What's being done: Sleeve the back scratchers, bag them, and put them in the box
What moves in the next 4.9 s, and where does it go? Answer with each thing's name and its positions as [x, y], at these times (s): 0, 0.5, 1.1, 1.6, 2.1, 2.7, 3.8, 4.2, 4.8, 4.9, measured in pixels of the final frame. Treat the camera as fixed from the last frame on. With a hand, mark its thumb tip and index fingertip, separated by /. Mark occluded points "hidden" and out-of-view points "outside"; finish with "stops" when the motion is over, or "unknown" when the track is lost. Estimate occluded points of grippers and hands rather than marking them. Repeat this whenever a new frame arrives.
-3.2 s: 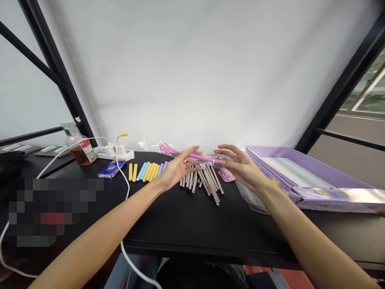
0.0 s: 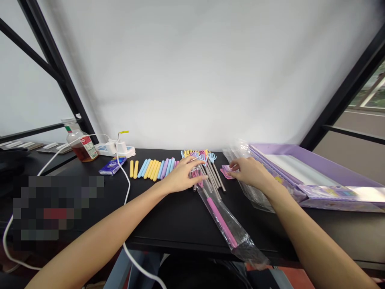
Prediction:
pink back scratcher: [212, 205] [212, 206] [212, 206] [213, 207] [214, 207] [215, 208] [217, 213] [218, 215] [218, 222] [218, 222]
clear plastic bag: [221, 217] [221, 217] [222, 216] [222, 217] [223, 218] [224, 220] [226, 224] [226, 226] stops
small pink label card: [228, 171] [228, 171] [228, 171] [228, 170] [221, 162] [198, 165] [198, 158] [198, 161] [196, 166] [196, 170]
left hand: [206, 177]/[206, 163] [193, 162]/[197, 157] [193, 162]/[197, 160] [192, 161]/[195, 158] [188, 162]/[195, 166] [198, 156]/[196, 158] [198, 156]/[201, 155] [197, 156]/[201, 154] [197, 155]/[200, 155] [201, 163]/[200, 158]
right hand: [231, 171]/[230, 169] [232, 167]/[229, 167] [232, 170]/[228, 170] [229, 169]/[232, 165] [221, 166]/[223, 160] [211, 167]/[207, 166] [212, 160]/[205, 160] [209, 163]/[201, 161] [210, 164]/[205, 161] [212, 163]/[211, 162]

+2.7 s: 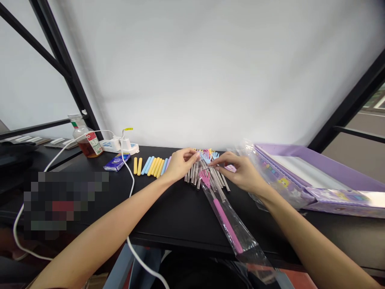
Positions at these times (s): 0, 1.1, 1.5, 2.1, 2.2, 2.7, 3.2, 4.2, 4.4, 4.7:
pink back scratcher: [219, 208] [221, 213] [222, 215] [222, 221] [221, 221] [223, 226] [224, 199] [225, 157] [266, 143] [301, 153]
clear plastic bag: [227, 220] [229, 224] [229, 226] [228, 228] [228, 228] [229, 231] [230, 204] [227, 158] [267, 144] [302, 153]
small pink label card: [206, 164] [205, 157] [205, 160] [203, 165] [204, 168] [201, 171] [193, 153] [191, 126] [238, 99] [281, 126]
left hand: [202, 154]/[200, 157] [202, 155]/[206, 154] [201, 155]/[206, 153] [201, 153]/[204, 154] [205, 162]/[204, 157] [209, 184]/[211, 155] [206, 162]/[198, 135] [217, 154]/[213, 156] [241, 162]/[239, 161] [275, 172]/[278, 166]
right hand: [216, 166]/[211, 165] [216, 160]/[209, 159] [213, 162]/[205, 159] [214, 163]/[210, 160] [217, 163]/[215, 161] [210, 183]/[224, 181] [218, 164]/[220, 174] [229, 162]/[230, 166] [263, 142]/[262, 141] [299, 154]/[304, 147]

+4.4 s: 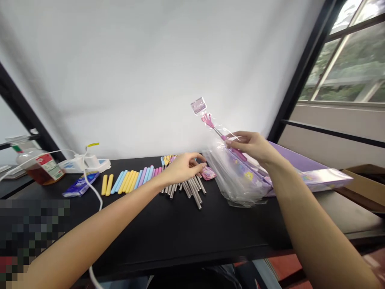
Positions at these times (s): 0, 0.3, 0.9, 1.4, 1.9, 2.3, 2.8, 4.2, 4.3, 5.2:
pink back scratcher: [229, 143] [261, 147] hidden hidden hidden hidden hidden hidden hidden hidden
clear plastic bag: [229, 144] [261, 147] hidden hidden hidden hidden hidden hidden hidden hidden
small pink label card: [199, 105] [242, 125] hidden hidden hidden hidden hidden hidden hidden hidden
blue-claw telescopic back scratcher: hidden hidden hidden hidden hidden hidden [195, 179] [193, 173] [192, 175] [195, 144]
left hand: [208, 165]/[208, 164] [240, 169]/[243, 163] [239, 165]/[252, 161] [241, 165]/[251, 163] [230, 162]/[241, 160] [189, 157]/[195, 155] [162, 168]/[164, 171] [150, 176]/[148, 170] [149, 176]/[150, 168] [171, 171]/[177, 168]
right hand: [225, 143]/[226, 141] [259, 148]/[262, 141] [255, 169]/[245, 165] [261, 170]/[248, 167] [254, 156]/[249, 156] [208, 146]/[207, 146] [193, 175]/[195, 171] [187, 168]/[188, 161] [186, 167]/[189, 160] [194, 141]/[201, 136]

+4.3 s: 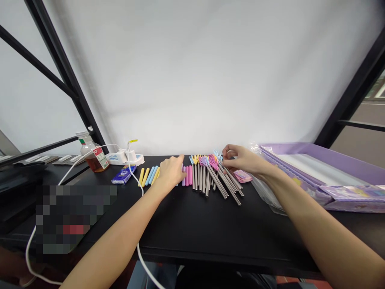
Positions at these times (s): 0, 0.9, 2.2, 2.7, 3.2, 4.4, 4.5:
blue-claw telescopic back scratcher: [230, 173] [237, 142] [222, 154] [219, 161] [216, 163] [223, 147] [219, 147]
blue handle sleeve: hidden [203, 165] [193, 161] [197, 165] [197, 166] [161, 172] [156, 167]
left hand: [182, 172]/[182, 164] [209, 168]/[213, 165] [200, 163]/[201, 159] [202, 167]/[201, 163] [204, 168]/[201, 165] [197, 160]/[195, 159] [195, 157]/[195, 156]
right hand: [223, 166]/[225, 158] [237, 139]/[242, 134] [232, 153]/[229, 153] [224, 161]/[226, 163] [219, 163]/[222, 166] [243, 133]/[239, 139] [247, 130]/[240, 138]

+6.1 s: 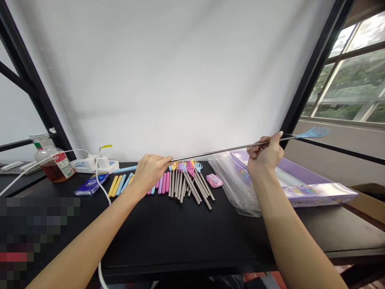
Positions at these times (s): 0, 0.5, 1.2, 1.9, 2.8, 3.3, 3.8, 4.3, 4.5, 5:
blue-claw telescopic back scratcher: [220, 151] [223, 153] [194, 152] [183, 165] [184, 165] [208, 153] [223, 158] [204, 152] [190, 162] [186, 165]
blue handle sleeve: [128, 169] [133, 161] [143, 165] [158, 170] [154, 170] [140, 166] [140, 166] [148, 162] [159, 167] [165, 170]
left hand: [170, 163]/[171, 160] [157, 159]/[160, 154] [164, 162]/[167, 157] [178, 169]/[178, 167] [179, 168]/[178, 165] [162, 163]/[162, 163] [162, 164]/[159, 167] [165, 161]/[166, 159] [181, 165]/[180, 164] [186, 170]/[185, 164]

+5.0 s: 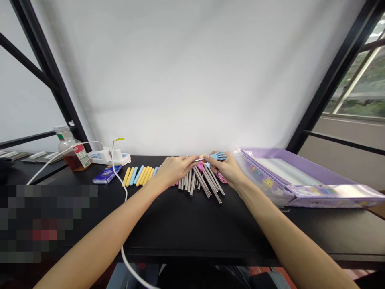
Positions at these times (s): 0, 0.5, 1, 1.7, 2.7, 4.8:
blue-claw telescopic back scratcher: [197, 160] [231, 152] [204, 155] [207, 155] [212, 157] [222, 167]
blue handle sleeve: [176, 164] [146, 154] [172, 159] [190, 164] [200, 166] [238, 164]
clear plastic bag: hidden hidden hidden hidden [249, 182] [172, 159]
left hand: [197, 164]/[195, 159] [161, 156]/[161, 157] [191, 159]/[189, 161] [198, 165]/[198, 161] [206, 165]/[204, 170] [189, 152]/[183, 149]
right hand: [202, 157]/[211, 164] [323, 149]/[316, 152] [222, 144]/[228, 155] [225, 139]/[224, 156] [252, 167]/[250, 165] [232, 164]/[237, 172]

